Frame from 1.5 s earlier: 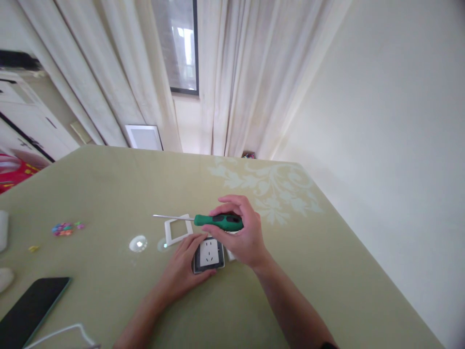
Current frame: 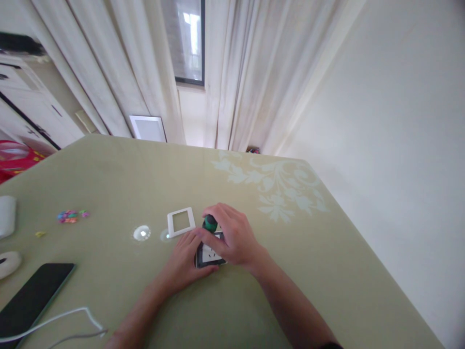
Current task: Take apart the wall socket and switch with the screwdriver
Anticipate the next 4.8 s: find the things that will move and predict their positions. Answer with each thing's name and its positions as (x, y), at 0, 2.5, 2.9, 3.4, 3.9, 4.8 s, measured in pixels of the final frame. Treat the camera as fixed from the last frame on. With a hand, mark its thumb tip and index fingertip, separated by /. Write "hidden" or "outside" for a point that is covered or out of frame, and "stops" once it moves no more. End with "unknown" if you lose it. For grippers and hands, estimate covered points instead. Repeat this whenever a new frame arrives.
green-handled screwdriver: (209, 226) (205, 246) (209, 237) (205, 236) (202, 237) (202, 239)
right hand: (197, 230)/(201, 223) (201, 245)/(199, 237) (201, 247)/(197, 230) (201, 246)/(185, 223) (192, 247)/(186, 220) (191, 251)/(186, 220)

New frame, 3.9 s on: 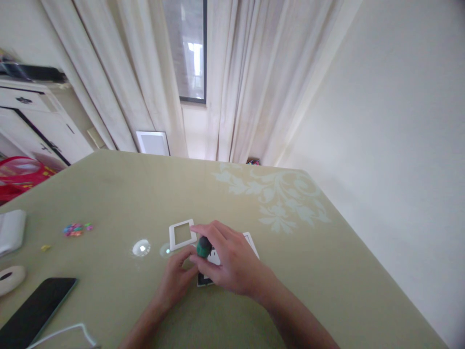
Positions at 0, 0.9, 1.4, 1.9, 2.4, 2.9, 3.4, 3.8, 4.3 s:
green-handled screwdriver: (203, 248) (204, 250) (230, 231) (224, 232) (221, 234) (223, 242) (225, 245) (227, 241) (226, 246)
left hand: (203, 260)/(203, 263) (205, 263)/(203, 267) (209, 279)/(211, 247) (205, 284)/(208, 247) (205, 283)/(208, 247) (206, 285)/(210, 249) stops
right hand: (193, 258)/(189, 231) (193, 263)/(188, 231) (220, 231)/(216, 212) (212, 236)/(208, 217) (210, 239)/(206, 220) (215, 243)/(211, 237) (215, 247)/(219, 243) (217, 241)/(224, 240) (217, 243)/(221, 243)

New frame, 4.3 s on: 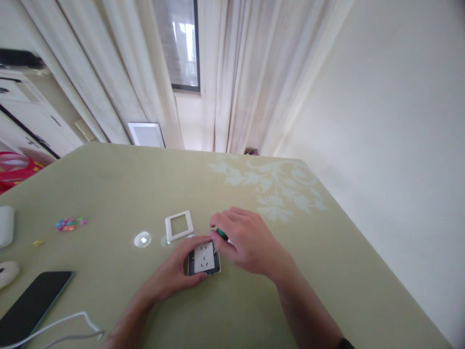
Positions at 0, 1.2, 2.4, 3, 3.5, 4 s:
white socket back box: (206, 265) (206, 265) (208, 274) (207, 274) (207, 274) (205, 265)
left hand: (203, 274)/(208, 240) (203, 273)/(208, 240) (214, 246)/(214, 248) (217, 247)/(215, 252) (218, 248)/(216, 248) (201, 270)/(205, 239)
right hand: (212, 232)/(216, 232) (214, 232)/(217, 227) (209, 246)/(195, 232) (206, 241)/(198, 226) (204, 242)/(197, 223) (207, 233)/(202, 212)

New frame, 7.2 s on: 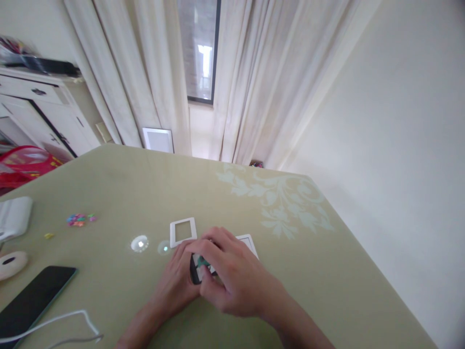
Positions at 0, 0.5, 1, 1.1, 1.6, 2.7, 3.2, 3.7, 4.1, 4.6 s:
green-handled screwdriver: (203, 262) (223, 236) (244, 251) (252, 263) (219, 278) (176, 301) (200, 277) (214, 274) (219, 269) (219, 267)
dark grey socket module with white face: (201, 269) (203, 258) (170, 243) (168, 244) (173, 248) (185, 259) (190, 269) stops
left hand: (203, 270)/(205, 247) (206, 269)/(199, 243) (157, 243)/(177, 234) (154, 240)/(177, 230) (163, 243)/(175, 222) (176, 250)/(192, 238) (186, 252)/(200, 248) (187, 253)/(199, 245) (184, 251)/(197, 245) (187, 254)/(194, 246)
right hand: (199, 267)/(190, 252) (231, 235)/(225, 224) (260, 250)/(260, 251) (264, 263)/(260, 263) (212, 290)/(209, 279) (177, 306)/(174, 277) (201, 279)/(199, 252) (208, 270)/(207, 252) (203, 265)/(205, 267) (204, 263)/(200, 267)

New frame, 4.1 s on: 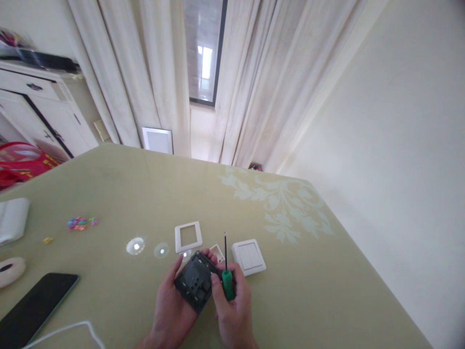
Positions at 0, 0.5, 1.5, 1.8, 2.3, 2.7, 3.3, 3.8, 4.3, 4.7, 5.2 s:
green-handled screwdriver: (227, 276) (228, 274) (243, 268) (240, 273) (253, 267) (257, 265) (202, 283) (213, 277) (205, 280) (223, 269) (243, 264)
dark grey socket module with white face: (197, 280) (196, 278) (214, 261) (213, 271) (233, 260) (237, 260) (167, 275) (164, 266) (165, 269) (164, 262) (164, 254)
white socket back box: (217, 254) (217, 254) (217, 254) (217, 254) (217, 254) (217, 254) (211, 266) (196, 271) (197, 266) (198, 253) (191, 248)
left hand: (190, 257)/(205, 251) (193, 260)/(202, 252) (199, 258)/(205, 252) (197, 252)/(198, 258) (185, 215)/(185, 222) (193, 216)/(193, 219) (159, 292)/(168, 278) (170, 281)/(178, 265) (177, 285)/(182, 247) (188, 261)/(192, 233) (225, 266)/(230, 236)
right hand: (213, 272)/(213, 273) (214, 270)/(207, 274) (230, 264)/(228, 269) (229, 271)/(225, 271) (245, 259)/(239, 265) (249, 257)/(242, 264) (199, 289)/(197, 277) (205, 281)/(203, 279) (210, 288)/(200, 277) (217, 273)/(212, 262) (244, 271)/(240, 249)

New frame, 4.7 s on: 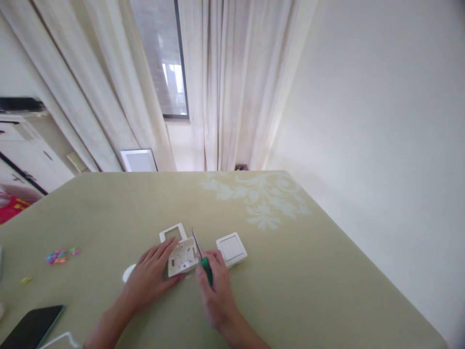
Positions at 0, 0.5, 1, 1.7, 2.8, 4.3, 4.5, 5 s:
green-handled screwdriver: (205, 264) (218, 253) (277, 224) (248, 239) (249, 242) (246, 234) (245, 235) (248, 241)
white wall switch: (231, 249) (231, 249) (232, 262) (232, 269) (232, 272) stops
white square cover frame: (231, 248) (231, 248) (232, 261) (232, 268) (232, 271) (212, 228) stops
left hand: (178, 268)/(179, 241) (212, 264)/(212, 234) (232, 275)/(229, 247) (230, 276)/(230, 252) (232, 285)/(232, 252) (231, 275)/(233, 256) (232, 275)/(233, 256) (238, 281)/(238, 258)
right hand: (199, 269)/(194, 260) (219, 259)/(214, 241) (272, 222)/(287, 208) (238, 231)/(243, 238) (237, 232)/(240, 240) (235, 229)/(241, 231) (234, 230)/(240, 232) (238, 232)/(244, 235)

